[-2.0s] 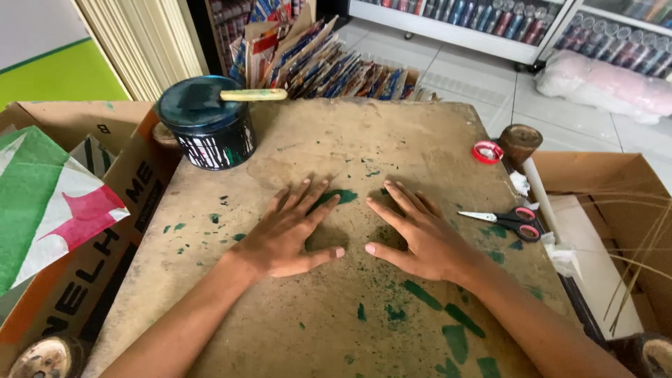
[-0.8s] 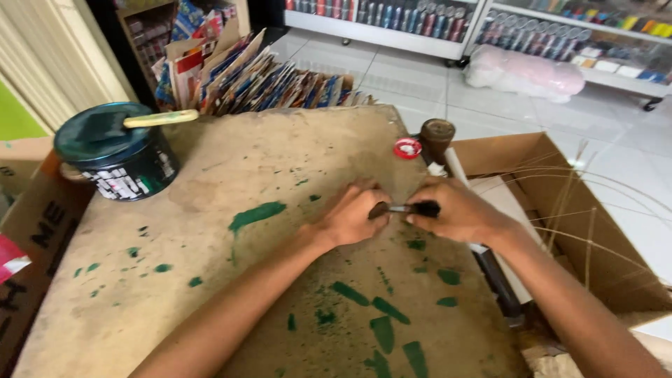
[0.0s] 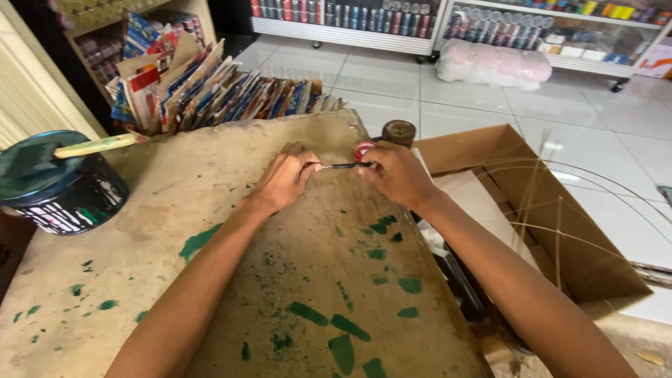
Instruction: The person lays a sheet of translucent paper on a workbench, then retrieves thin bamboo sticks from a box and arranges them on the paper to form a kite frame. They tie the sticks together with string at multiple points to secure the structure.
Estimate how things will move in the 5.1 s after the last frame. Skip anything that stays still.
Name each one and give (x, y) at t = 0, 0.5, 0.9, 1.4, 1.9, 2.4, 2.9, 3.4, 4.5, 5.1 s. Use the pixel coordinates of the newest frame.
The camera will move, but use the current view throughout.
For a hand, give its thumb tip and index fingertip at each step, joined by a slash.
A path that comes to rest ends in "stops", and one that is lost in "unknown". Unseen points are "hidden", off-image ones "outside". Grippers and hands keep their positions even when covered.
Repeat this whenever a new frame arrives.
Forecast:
black and red scissors: (346, 166) (313, 142) (313, 147) stops
translucent paper sheet: (479, 215) (479, 215) (479, 215) (479, 215) (479, 215) (478, 235) (475, 235) (477, 241) (476, 229) (494, 233)
bamboo kite frame with string: (559, 232) (559, 232) (559, 232) (559, 232) (569, 227) (625, 226) (610, 186) stops
left hand: (315, 161)/(316, 165) (291, 151)/(292, 152) (295, 152)/(294, 146) (437, 198)/(444, 201) (440, 218)/(439, 220) (439, 214)/(442, 218) (445, 214)/(448, 215) (435, 208)/(447, 212) (429, 188)/(434, 198) (427, 162)/(434, 168)
right hand: (362, 172)/(360, 161) (327, 145)/(326, 140) (346, 151)/(347, 142) (457, 227)/(456, 225) (465, 224)/(455, 216) (485, 191)/(488, 185) (457, 200)/(451, 195) (471, 244)/(461, 236) (479, 266)/(476, 258) (497, 246)/(498, 243)

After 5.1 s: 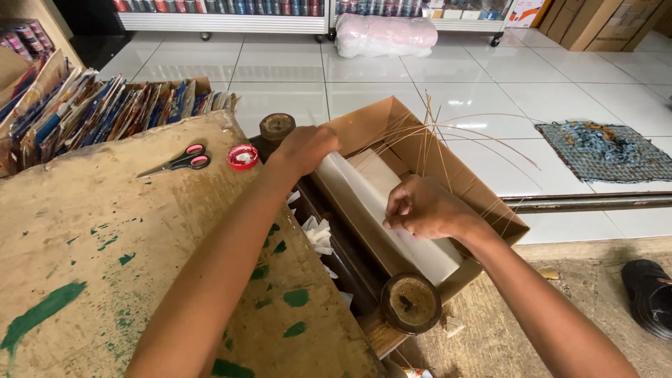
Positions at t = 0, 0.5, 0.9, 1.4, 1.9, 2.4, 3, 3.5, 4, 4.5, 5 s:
translucent paper sheet: (380, 215) (376, 216) (367, 210) (377, 213) (383, 195) (380, 183) (383, 251) (194, 221) (118, 351) outside outside
left hand: (314, 151)/(322, 156) (296, 140)/(309, 135) (301, 158)/(298, 164) (315, 136)/(323, 135) (293, 100)/(325, 84) (282, 74)/(304, 68) (242, 52)/(257, 56) (119, 70)/(115, 69) outside/(1, 228) outside outside
right hand: (385, 228)/(386, 225) (387, 210)/(389, 212) (370, 239)/(368, 237) (391, 226)/(390, 220) (418, 187)/(414, 178) (422, 185)/(411, 161) (325, 191)/(325, 186) outside/(77, 312) outside outside (12, 359)/(28, 316)

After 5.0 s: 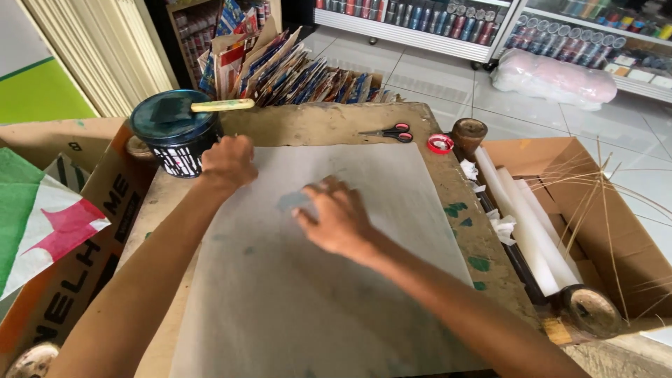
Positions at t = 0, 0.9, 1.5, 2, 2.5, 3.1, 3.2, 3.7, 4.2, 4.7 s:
translucent paper sheet: (323, 257) (315, 247) (313, 249) (309, 249) stops
left hand: (241, 167)/(250, 162) (303, 180)/(286, 159) (296, 189)/(282, 159) (291, 190)/(283, 159) (296, 192)/(289, 163) (302, 191)/(297, 163) (301, 192)/(297, 163) (298, 192)/(293, 162) (300, 191)/(295, 161) (306, 207)/(286, 162)
right hand: (298, 212)/(303, 192) (307, 192)/(318, 166) (299, 191)/(317, 164) (293, 193)/(311, 165) (305, 186)/(321, 161) (302, 188)/(320, 160) (301, 187)/(319, 160) (301, 188)/(318, 161) (304, 187)/(318, 161) (310, 186)/(328, 159)

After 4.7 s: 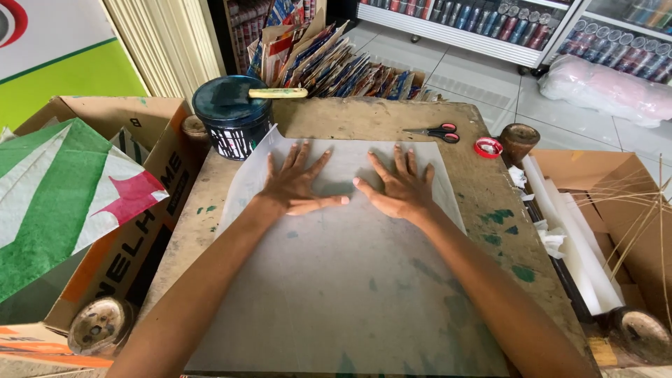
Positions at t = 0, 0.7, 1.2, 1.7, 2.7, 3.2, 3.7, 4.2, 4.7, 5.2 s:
left hand: (350, 199)/(331, 153) (351, 208)/(334, 154) (385, 238)/(375, 177) outside/(462, 322) (341, 194)/(328, 162) (341, 193)/(327, 160) (335, 207)/(319, 169) (306, 213)/(282, 176) (335, 259)/(320, 203) (338, 273)/(324, 208)
right hand: (354, 178)/(373, 153) (365, 173)/(365, 155) (372, 173)/(375, 155) (367, 173)/(372, 153) (396, 174)/(415, 154) (378, 203)/(387, 173) (353, 232)/(362, 197) (353, 236)/(361, 197) (355, 235)/(363, 200) (359, 271)/(368, 224)

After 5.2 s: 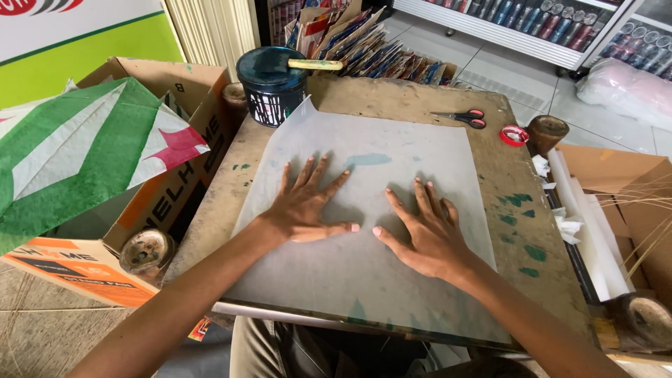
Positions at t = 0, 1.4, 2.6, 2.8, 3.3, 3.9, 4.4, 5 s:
left hand: (357, 229)/(349, 173) (352, 222)/(342, 171) (366, 214)/(355, 158) (367, 221)/(354, 158) (365, 226)/(350, 162) (470, 156)/(467, 154) (637, 199)/(626, 204) (636, 243)/(639, 240)
right hand: (377, 232)/(388, 192) (391, 226)/(412, 195) (370, 194)/(381, 167) (368, 193)/(380, 168) (373, 197)/(385, 165) (504, 171)/(507, 170) (652, 228)/(653, 237) outside

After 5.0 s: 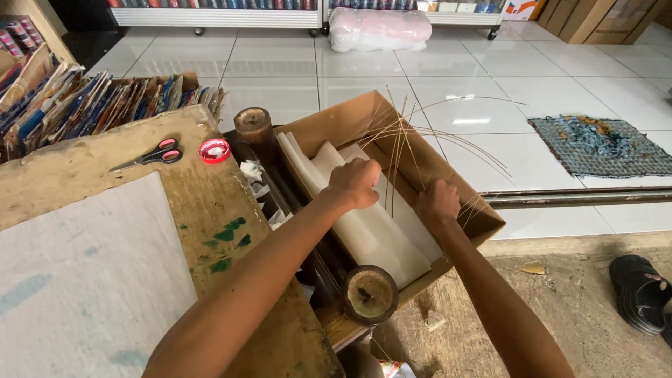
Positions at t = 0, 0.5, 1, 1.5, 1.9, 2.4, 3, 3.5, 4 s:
bamboo kite frame with string: (415, 158) (412, 153) (416, 128) (390, 98) (360, 54) (133, 38) outside outside outside
left hand: (371, 192)/(371, 189) (370, 196)/(369, 194) (378, 172)/(380, 168) (372, 100)/(370, 97) (354, 34)/(354, 34) (106, 4)/(117, 5) outside outside outside
right hand: (424, 195)/(428, 197) (426, 193)/(425, 193) (427, 174)/(426, 170) (418, 146)/(420, 140) (393, 123)/(391, 114) (137, 154)/(147, 131) (147, 158)/(146, 146) outside (160, 179)/(167, 155)

